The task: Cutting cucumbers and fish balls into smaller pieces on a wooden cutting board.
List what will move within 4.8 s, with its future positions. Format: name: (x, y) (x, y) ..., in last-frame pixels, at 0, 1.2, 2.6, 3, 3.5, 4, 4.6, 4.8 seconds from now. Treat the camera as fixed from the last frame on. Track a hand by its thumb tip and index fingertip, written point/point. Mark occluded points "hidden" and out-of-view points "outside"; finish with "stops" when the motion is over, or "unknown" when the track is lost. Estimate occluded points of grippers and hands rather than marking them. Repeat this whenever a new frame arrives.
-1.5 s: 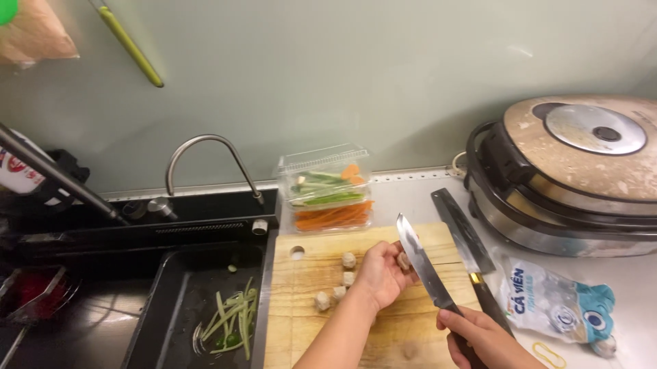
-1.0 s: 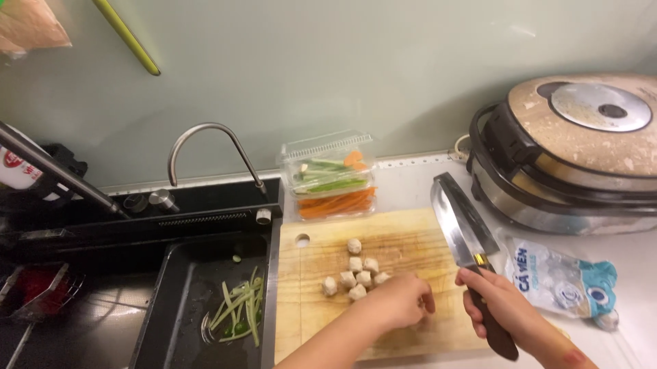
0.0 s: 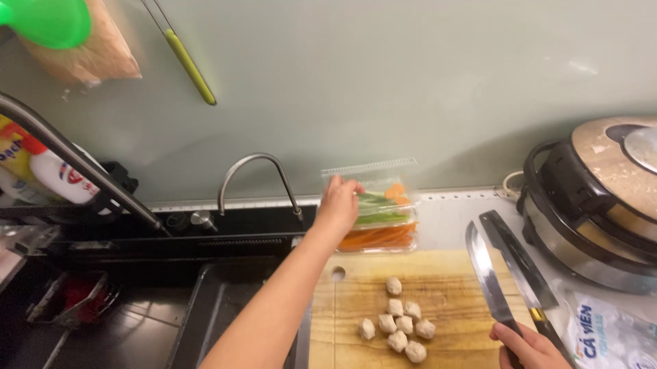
pointed kitchen knife with dark handle: (496, 297) (468, 334) (455, 334) (446, 332) (481, 341) (479, 345) (480, 351) (496, 347)
pale fish ball: (393, 286) (442, 295) (430, 295) (428, 300) (446, 306) (447, 307) (439, 292) (437, 290)
left hand: (353, 196)/(360, 193) (445, 301)/(436, 298) (422, 291)/(418, 290) (422, 296)/(415, 292) (424, 280)/(419, 275) (452, 311)/(435, 306) (442, 305)/(434, 298) (448, 306)/(438, 275)
right hand: (497, 327)/(496, 336) outside (459, 359)/outside (447, 348)/outside (483, 363)/outside outside outside outside

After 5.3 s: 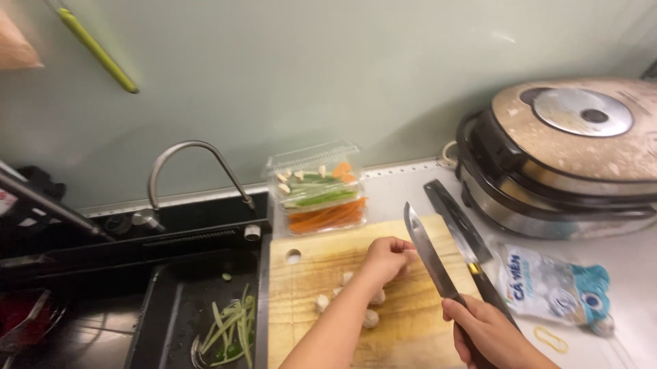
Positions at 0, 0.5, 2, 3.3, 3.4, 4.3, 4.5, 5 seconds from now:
pointed kitchen knife with dark handle: (441, 279) (410, 265) (437, 290) (413, 295) (420, 296) (405, 297) (398, 289) (432, 296)
pale fish ball: (407, 255) (372, 252) hidden hidden hidden hidden hidden hidden
pale fish ball: hidden hidden (394, 263) (393, 264) (386, 260) (384, 267) (384, 263) (408, 274)
left hand: (415, 256)/(414, 252) (382, 243)/(379, 237) (394, 262)/(386, 260) (384, 258)/(380, 259) (378, 258)/(378, 259) (380, 262)/(374, 262) (380, 267)/(373, 265) (402, 268)/(393, 264)
right hand: (443, 301)/(447, 323) (414, 290)/(416, 311) (435, 310)/(434, 329) (417, 318)/(429, 318) (427, 323)/(440, 337) (410, 318)/(428, 333) (400, 303)/(414, 323) (434, 316)/(445, 339)

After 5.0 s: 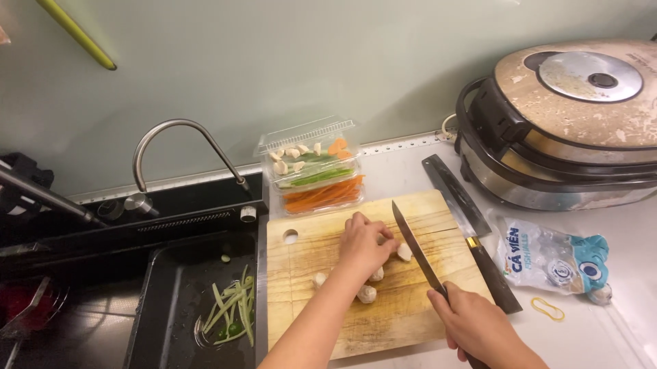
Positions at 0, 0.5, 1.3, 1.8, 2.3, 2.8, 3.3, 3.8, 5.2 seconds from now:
pointed kitchen knife with dark handle: (428, 272) (423, 277) (436, 274) (447, 271) (447, 270) (450, 254) (446, 257) (436, 267) (416, 281)
pale fish ball: (403, 251) (402, 249) (395, 251) (407, 260) (413, 259) (392, 228) (305, 148) hidden hidden
pale fish ball: (366, 260) (366, 260) (366, 260) (366, 260) (366, 260) (366, 260) (366, 260) (374, 254) (379, 247)
left hand: (397, 245)/(389, 241) (400, 254)/(392, 252) (386, 255)/(387, 234) (400, 256)/(402, 240) (417, 269)/(413, 244) (395, 235)/(397, 225) (316, 171)/(320, 157) (382, 257)/(375, 249) (376, 249)/(369, 245)
right hand: (430, 292)/(442, 313) (425, 296)/(442, 313) (439, 297)/(453, 319) (446, 291)/(460, 315) (445, 290)/(458, 313) (453, 283)/(462, 285) (452, 285)/(459, 286) (439, 295)/(445, 310) (420, 303)/(435, 317)

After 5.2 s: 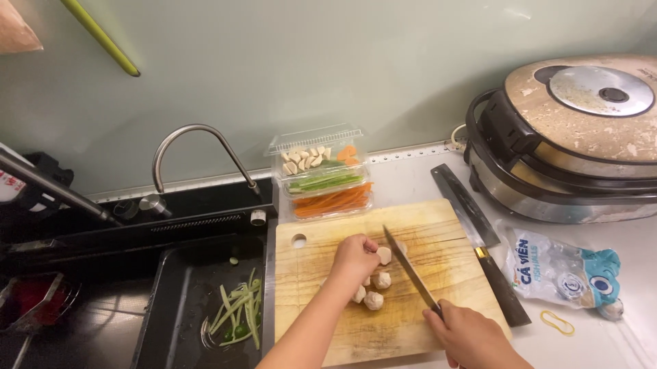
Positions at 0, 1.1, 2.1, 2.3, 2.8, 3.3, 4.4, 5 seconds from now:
pointed kitchen knife with dark handle: (422, 289) (416, 296) (419, 276) (430, 289) (445, 273) (412, 259) (460, 257) (450, 256)
pale fish ball: (386, 254) (383, 250) (401, 244) (400, 249) (403, 247) (387, 241) hidden (376, 227)
left hand: (383, 256)/(376, 252) (381, 252)/(372, 251) (399, 251)/(389, 254) (396, 249)/(387, 254) (402, 248)/(408, 241) (378, 214)/(395, 215) (408, 291)/(410, 275) (381, 235)/(380, 227)
right hand: (426, 311)/(441, 327) (425, 320)/(444, 331) (420, 293)/(437, 311) (437, 309)/(453, 330) (443, 295)/(454, 318) (419, 283)/(422, 299) (458, 279)/(459, 292) (450, 279)/(451, 293)

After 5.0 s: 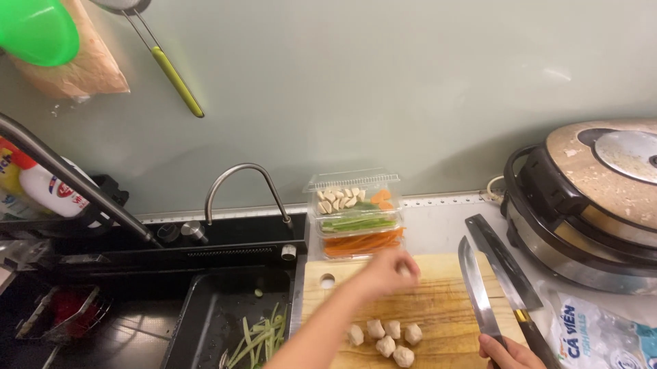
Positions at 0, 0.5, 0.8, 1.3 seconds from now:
pointed kitchen knife with dark handle: (485, 312) (485, 314) (488, 324) (460, 341)
pale fish ball: (413, 334) (413, 334) (418, 331) (435, 310)
left hand: (415, 282)/(413, 274) (382, 232)/(385, 221) (423, 339)/(423, 324) (435, 309)/(425, 308)
right hand: (484, 338)/(485, 353) (480, 336)/(482, 356) (482, 346)/(482, 368) outside

